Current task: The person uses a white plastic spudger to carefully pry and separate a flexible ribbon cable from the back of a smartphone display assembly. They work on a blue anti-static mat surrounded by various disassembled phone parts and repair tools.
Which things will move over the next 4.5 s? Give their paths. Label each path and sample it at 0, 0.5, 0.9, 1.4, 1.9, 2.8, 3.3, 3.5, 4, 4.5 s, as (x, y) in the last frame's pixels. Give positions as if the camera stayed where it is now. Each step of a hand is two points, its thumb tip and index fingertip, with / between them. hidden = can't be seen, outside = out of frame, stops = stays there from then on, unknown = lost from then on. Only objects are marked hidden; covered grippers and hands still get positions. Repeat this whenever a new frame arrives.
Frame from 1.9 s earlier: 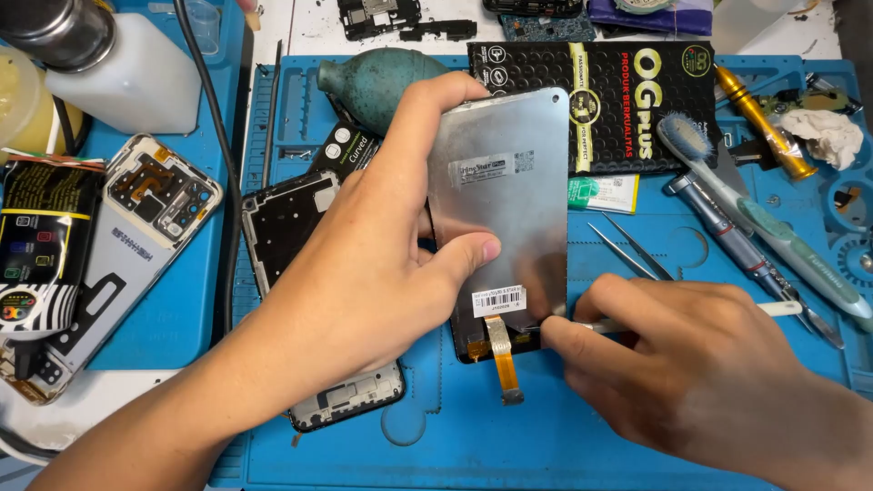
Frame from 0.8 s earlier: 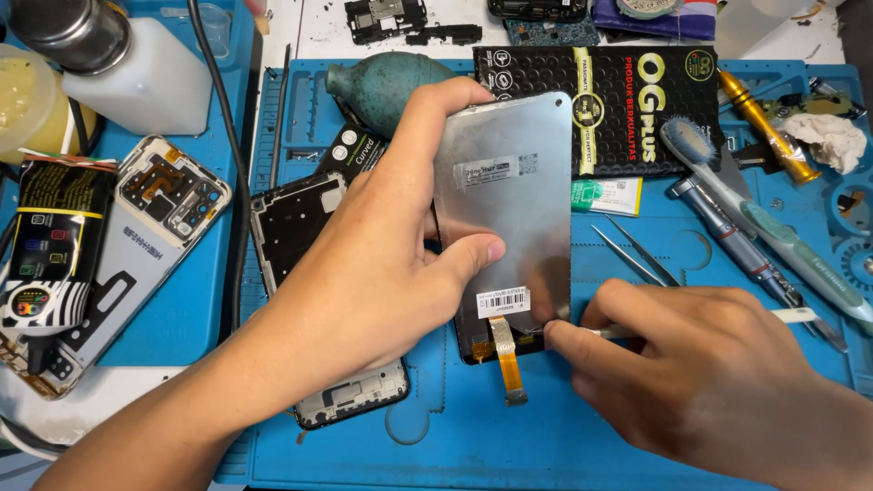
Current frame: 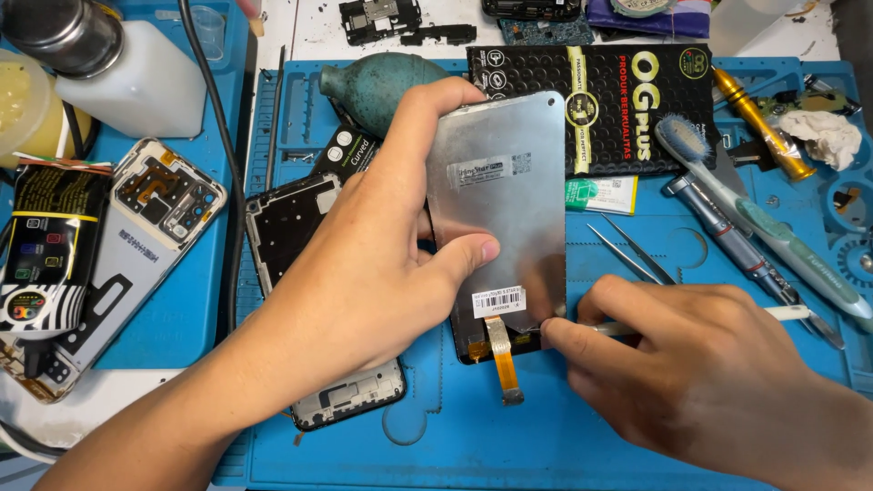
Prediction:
right hand: (581, 344)/(562, 337) (577, 352)/(561, 337) (573, 345)/(558, 333) (575, 344)/(557, 335) (581, 346)/(562, 337) (569, 346)/(555, 334) (578, 340)/(566, 335) (567, 339)/(543, 326) (582, 352)/(540, 322) (577, 332)/(569, 327)

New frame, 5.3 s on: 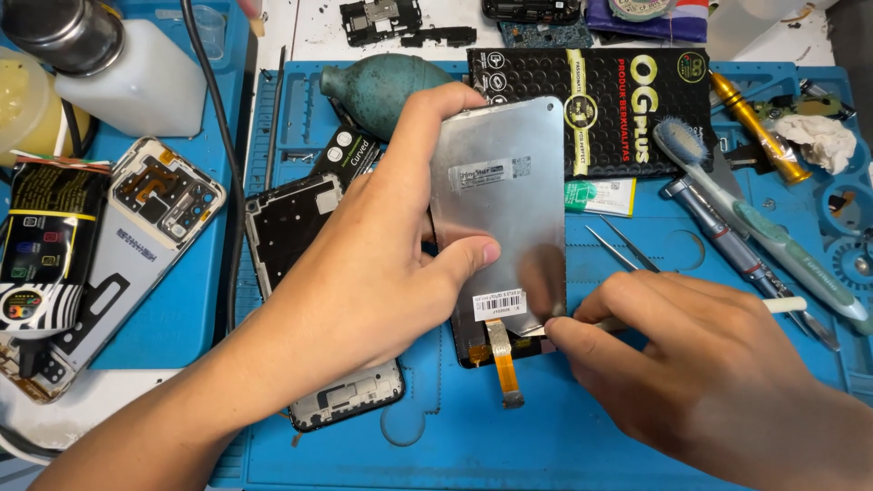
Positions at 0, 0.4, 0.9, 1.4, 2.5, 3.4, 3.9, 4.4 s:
right hand: (570, 342)/(563, 334) (574, 353)/(567, 332) (581, 359)/(555, 328) (594, 343)/(557, 327) (572, 353)/(570, 339) (584, 335)/(571, 326) stops

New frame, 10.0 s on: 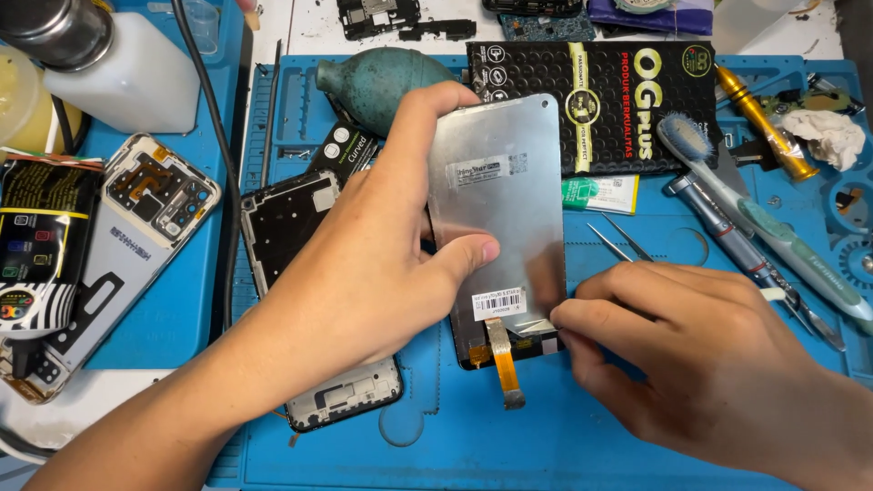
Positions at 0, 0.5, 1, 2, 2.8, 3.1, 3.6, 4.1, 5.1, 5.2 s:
white-handled pry tool: (652, 310) (653, 315) (665, 325) (660, 325) (674, 327) (672, 325) (667, 325) (675, 319) (666, 314) (666, 315)
right hand: (571, 341)/(561, 326) (581, 348)/(560, 311) (580, 368)/(568, 342) (571, 372)/(557, 334) (558, 344)/(587, 341) (562, 357)/(584, 335) (560, 352)/(532, 338) (550, 352)/(572, 342) (607, 321)/(538, 334) (596, 322)/(534, 332)

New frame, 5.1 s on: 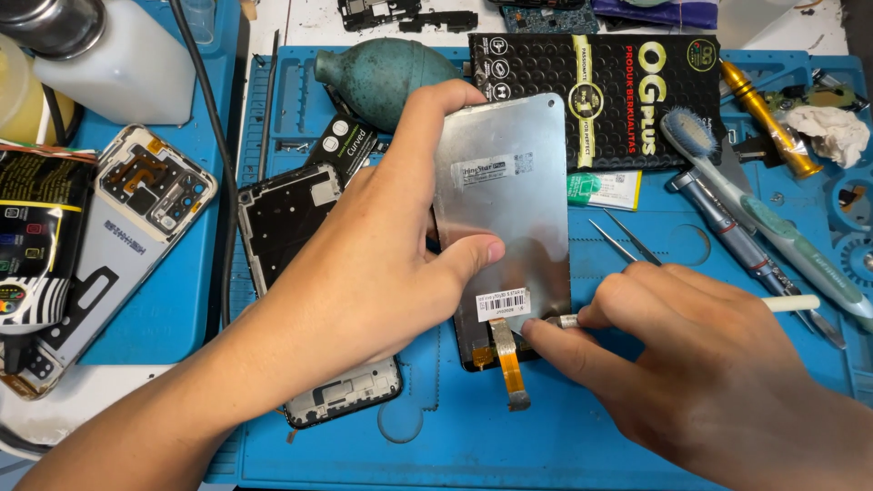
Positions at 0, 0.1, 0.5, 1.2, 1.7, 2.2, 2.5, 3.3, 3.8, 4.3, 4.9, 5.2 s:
silver-backed phone display with ribbon cable: (503, 230) (503, 231) (502, 232) (505, 233) (504, 234) (504, 234) (505, 233) (506, 234) (523, 267) (527, 311) (497, 241) (492, 230)
white-handled pry tool: (668, 312) (668, 313) (664, 314) (659, 313) (672, 284) (681, 277) (686, 282) hidden hidden hidden hidden hidden
left hand: (489, 247)/(487, 105) (488, 247)/(485, 106) (488, 246)/(486, 109) (492, 249)/(490, 111) (494, 249)/(487, 117) (490, 249)/(487, 116) (492, 248)/(489, 115) (493, 251)/(494, 118) (518, 288)/(509, 157) (522, 327)/(501, 211) (488, 253)/(473, 88) (484, 240)/(470, 73)
right hand: (608, 319)/(538, 332) (597, 320)/(534, 329) (601, 317)/(532, 329) (546, 349)/(587, 341) (594, 305)/(571, 271) (630, 282)/(570, 257) (671, 304)/(570, 265) (621, 243)/(616, 221) (635, 221)/(631, 220) (653, 235)/(670, 265) (605, 257)/(609, 268) (593, 263)/(599, 259)

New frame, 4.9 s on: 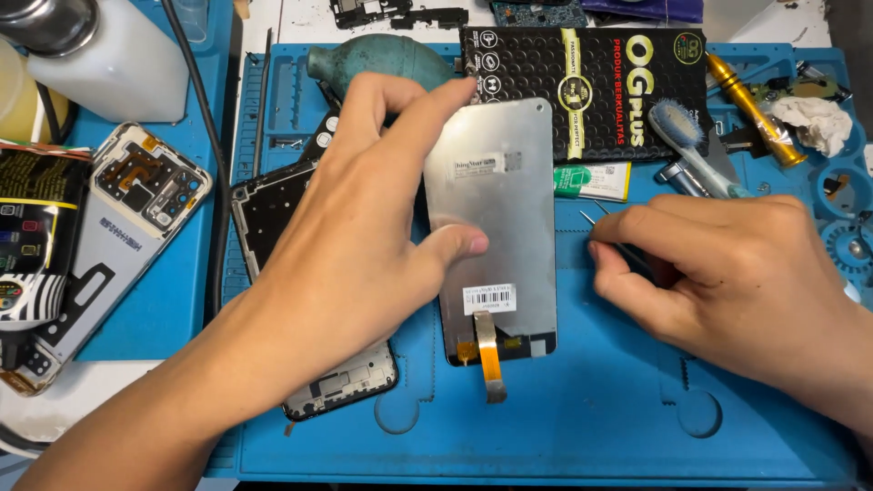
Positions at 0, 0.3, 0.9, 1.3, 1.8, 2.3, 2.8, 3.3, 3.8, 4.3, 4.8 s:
silver-backed phone display with ribbon cable: (492, 230) (487, 219) (487, 223) (505, 280) (502, 283) stops
white-handled pry tool: hidden hidden hidden (660, 256) (659, 290) (657, 304) (657, 307) (659, 311) (656, 311) (654, 307) (647, 298)
left hand: (483, 243)/(467, 79) (479, 230)/(464, 63) (472, 237)/(460, 61) (498, 288)/(473, 148) (492, 290)/(463, 156) (515, 306)/(463, 152) (516, 300)/(460, 157) (516, 297)/(457, 162) (514, 295)/(458, 165) (512, 294)/(456, 172) (508, 297)/(461, 175)
right hand: (598, 246)/(602, 257) (587, 253)/(592, 248) (631, 249)/(629, 199) (587, 312)/(550, 282) (556, 336)/(545, 324) (545, 340)/(543, 324) (545, 344)/(544, 338) (546, 351)/(549, 339) (545, 359)/(547, 347) (548, 363)/(543, 349) (558, 359)/(540, 346)

